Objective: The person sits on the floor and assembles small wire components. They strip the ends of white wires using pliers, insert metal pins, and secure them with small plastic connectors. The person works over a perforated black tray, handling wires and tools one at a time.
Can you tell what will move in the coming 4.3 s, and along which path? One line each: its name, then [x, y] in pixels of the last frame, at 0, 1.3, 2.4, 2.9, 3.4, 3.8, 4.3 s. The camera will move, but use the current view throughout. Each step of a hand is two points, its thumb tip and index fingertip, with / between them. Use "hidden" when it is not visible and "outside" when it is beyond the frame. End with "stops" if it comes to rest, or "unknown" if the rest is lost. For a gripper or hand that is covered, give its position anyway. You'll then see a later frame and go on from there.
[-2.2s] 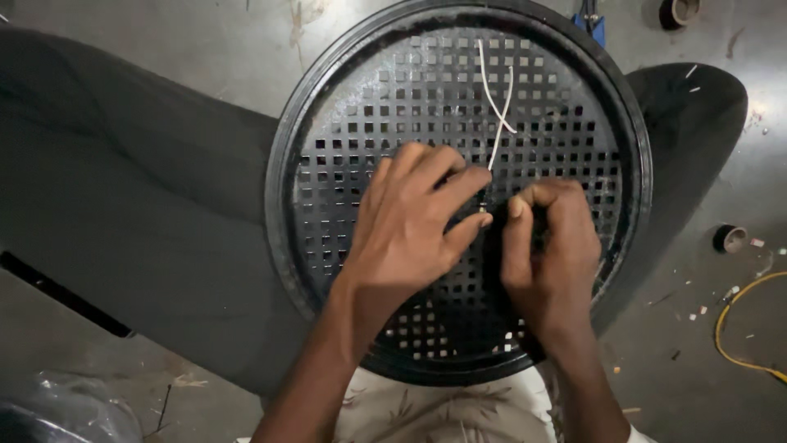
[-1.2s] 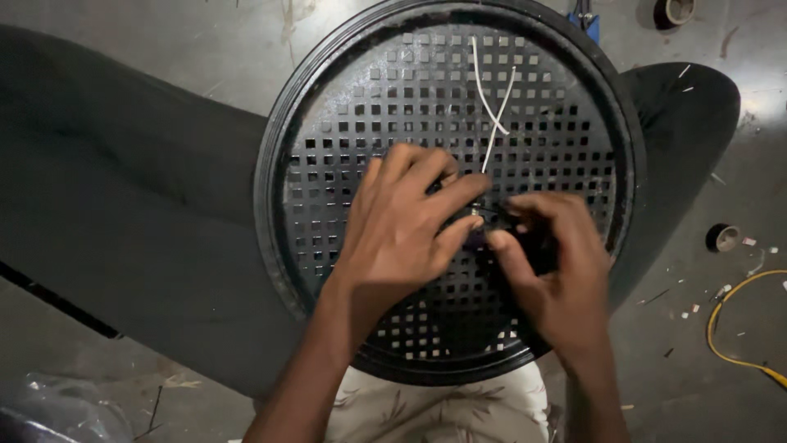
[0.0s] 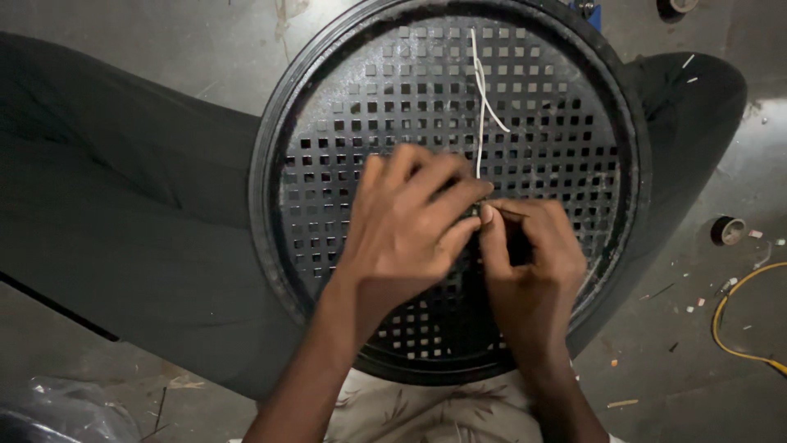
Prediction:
left hand: [476, 223]/[484, 188] [448, 201]/[463, 169] [438, 199]/[452, 171] [456, 204]/[465, 175] [32, 256]/outside [62, 245]/[86, 255] outside
right hand: [492, 211]/[499, 201] [474, 130]/[489, 126] [451, 137]/[464, 81] [478, 136]/[490, 76] [460, 145]/[467, 95] [460, 139]/[468, 90] [494, 133]/[483, 79]

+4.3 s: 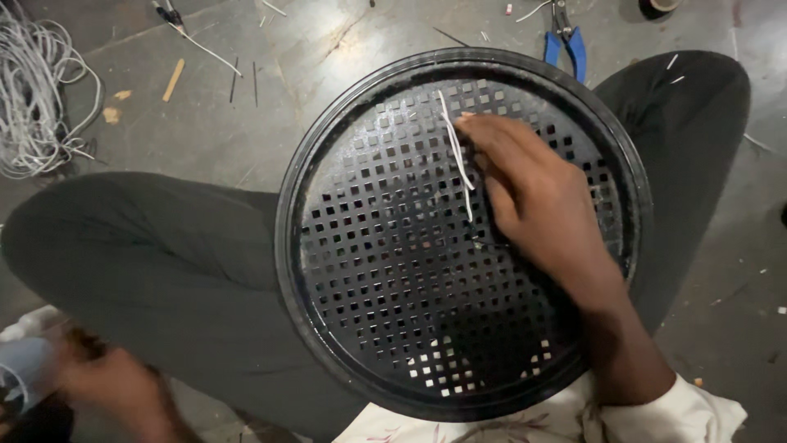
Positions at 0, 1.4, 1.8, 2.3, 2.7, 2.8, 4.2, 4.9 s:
blue-handled wire stripper pliers: [563, 39] [557, 31] [567, 16] [563, 146] [522, 140] [520, 144] [583, 139] [556, 175]
short curved white wire: [454, 143] [457, 151] [454, 151] [461, 148] [468, 148] [469, 149] [464, 138] [470, 145]
left hand: [108, 317]/[110, 311] [451, 141]/[449, 132] [452, 137]/[451, 131] [458, 131]/[453, 129] [467, 125]/[458, 122] [468, 123]/[460, 120] [386, 56]/[376, 29] [467, 151]/[466, 139]
right hand: [486, 166]/[463, 123] [537, 64]/[581, 14] [561, 37]/[573, 11] [578, 170]/[567, 128] [583, 168]/[521, 119] [587, 171]/[532, 122] [570, 167]/[576, 124] [538, 196]/[543, 164]

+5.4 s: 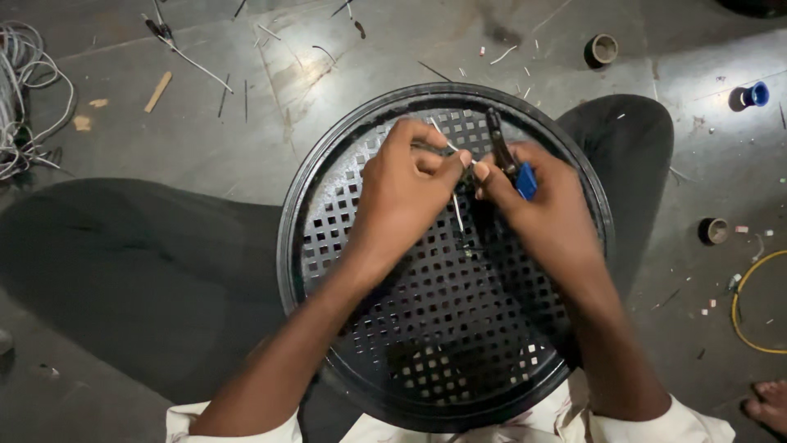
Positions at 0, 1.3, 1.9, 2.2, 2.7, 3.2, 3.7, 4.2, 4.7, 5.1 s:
blue-handled wire stripper pliers: [510, 160] [491, 166] [494, 169] [505, 135] [497, 133] [510, 129] [504, 142] [497, 133] [495, 142] [494, 143]
short curved white wire: [455, 149] [452, 129] [450, 128] [454, 133] [458, 129] [443, 127] [456, 122] stops
left hand: [462, 158]/[456, 154] [443, 127]/[453, 130] [441, 123]/[454, 131] [445, 128]/[457, 136] [455, 143]/[451, 129] [426, 127]/[423, 119] [448, 115]/[445, 109] [459, 124]/[456, 117] [464, 129]/[448, 122] [473, 126]/[453, 135]
right hand: [479, 170]/[482, 182] [485, 183]/[499, 169] [481, 183]/[505, 167] [469, 142]/[472, 143] [461, 140]/[455, 153] [479, 137]/[482, 155] [476, 151]/[469, 145] [500, 151]/[499, 113] [496, 158]/[506, 135] [477, 154]/[493, 145]

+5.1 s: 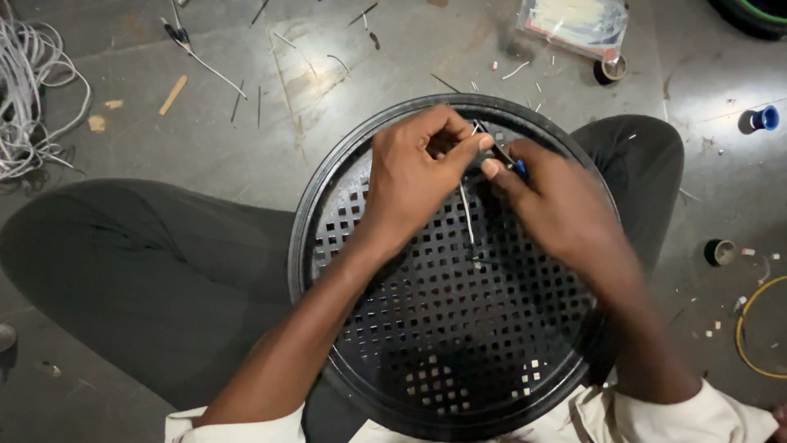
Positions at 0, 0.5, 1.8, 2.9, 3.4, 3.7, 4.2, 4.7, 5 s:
blue-handled wire stripper pliers: [505, 155] [613, 100] [493, 153] [503, 153] [699, 128] [656, 144] [737, 140] [719, 152] [692, 162]
short curved white wire: [473, 134] [460, 128] [458, 132] [457, 141] [464, 146] stops
left hand: [487, 138]/[466, 146] [475, 130]/[467, 134] [463, 136]/[452, 123] [479, 146]/[450, 145] [458, 197]/[444, 171] [468, 213]/[452, 176] [462, 214]/[438, 175] [456, 205]/[459, 170] [443, 215]/[459, 176]
right hand: [489, 165]/[504, 157] [589, 106]/[594, 103] [492, 171]/[503, 149] [490, 159]/[504, 156] [684, 124]/[680, 114] [643, 144]/[631, 128] [725, 149]/[714, 130] [709, 144]/[696, 142] [685, 146]/[667, 148]

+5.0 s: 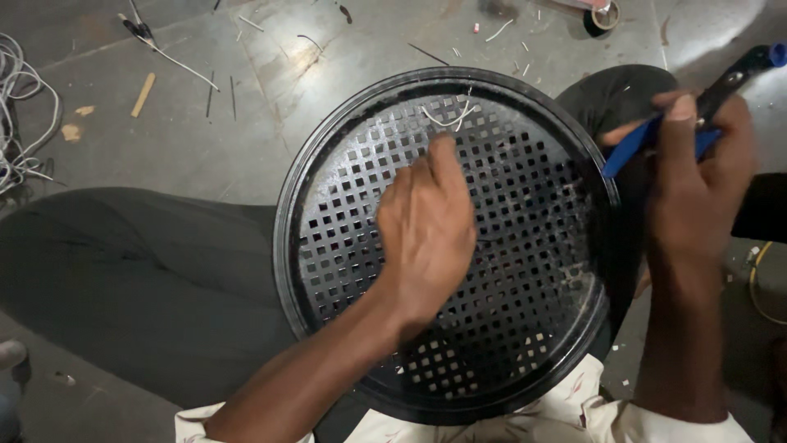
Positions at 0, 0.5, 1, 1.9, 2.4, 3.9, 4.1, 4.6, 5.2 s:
blue-handled wire stripper pliers: [691, 117] [640, 137] [573, 177] [544, 190] [539, 198] [534, 173] [530, 169] [531, 162] [507, 180]
short white wire: [455, 199] [457, 202] [488, 192] [485, 199] [485, 199] [486, 199] [484, 198] [483, 184] [475, 176]
left hand: [434, 195]/[445, 153] [451, 186]/[448, 159] [495, 194]/[489, 183] [494, 197]/[496, 188] [494, 200]/[495, 193] [482, 189]/[487, 180] [486, 187]/[484, 179] [481, 198]/[474, 175] [476, 185]/[477, 184]
right hand: [683, 100]/[664, 104] [623, 131]/[612, 130] [580, 211]/[571, 165] [589, 215]/[556, 173] [590, 214]/[551, 177] [500, 184]/[496, 193] [499, 182]/[496, 195] [499, 169]/[506, 177] [543, 228]/[514, 158]

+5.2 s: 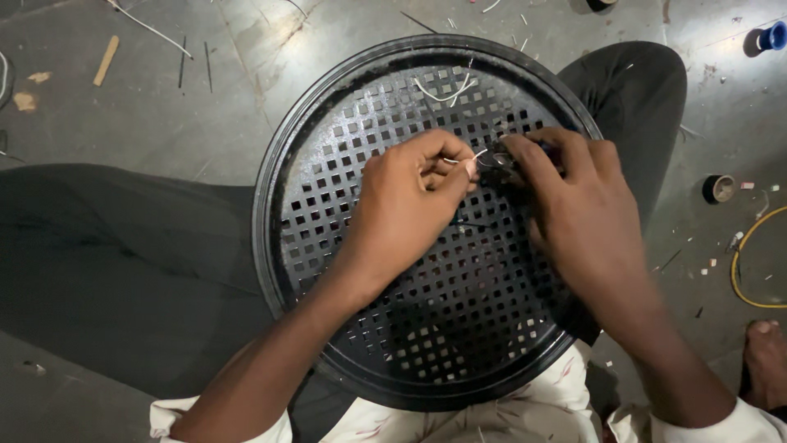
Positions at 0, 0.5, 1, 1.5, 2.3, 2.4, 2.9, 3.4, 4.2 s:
blue-handled wire stripper pliers: [502, 162] [498, 169] [508, 194] [673, 113] [525, 160] [529, 164] [515, 188] [645, 150] [649, 146]
short white wire: [473, 158] [474, 158] [478, 160] [475, 165] [474, 163] [476, 163] [480, 165] [476, 164] [454, 180]
left hand: [470, 166]/[471, 166] [476, 171]/[468, 168] [484, 167]/[469, 173] [473, 172]/[476, 165] [475, 176]/[472, 173] [477, 176]/[473, 175] [484, 174]/[473, 182] [474, 169]/[469, 171] [453, 160]/[455, 162]
right hand: [537, 212]/[511, 139] [525, 209]/[519, 161] [496, 201]/[512, 188] [652, 152]/[672, 78] [551, 210]/[502, 145] [548, 205]/[507, 150] [518, 206]/[520, 174] [621, 153]/[644, 137] [469, 171]/[466, 138]

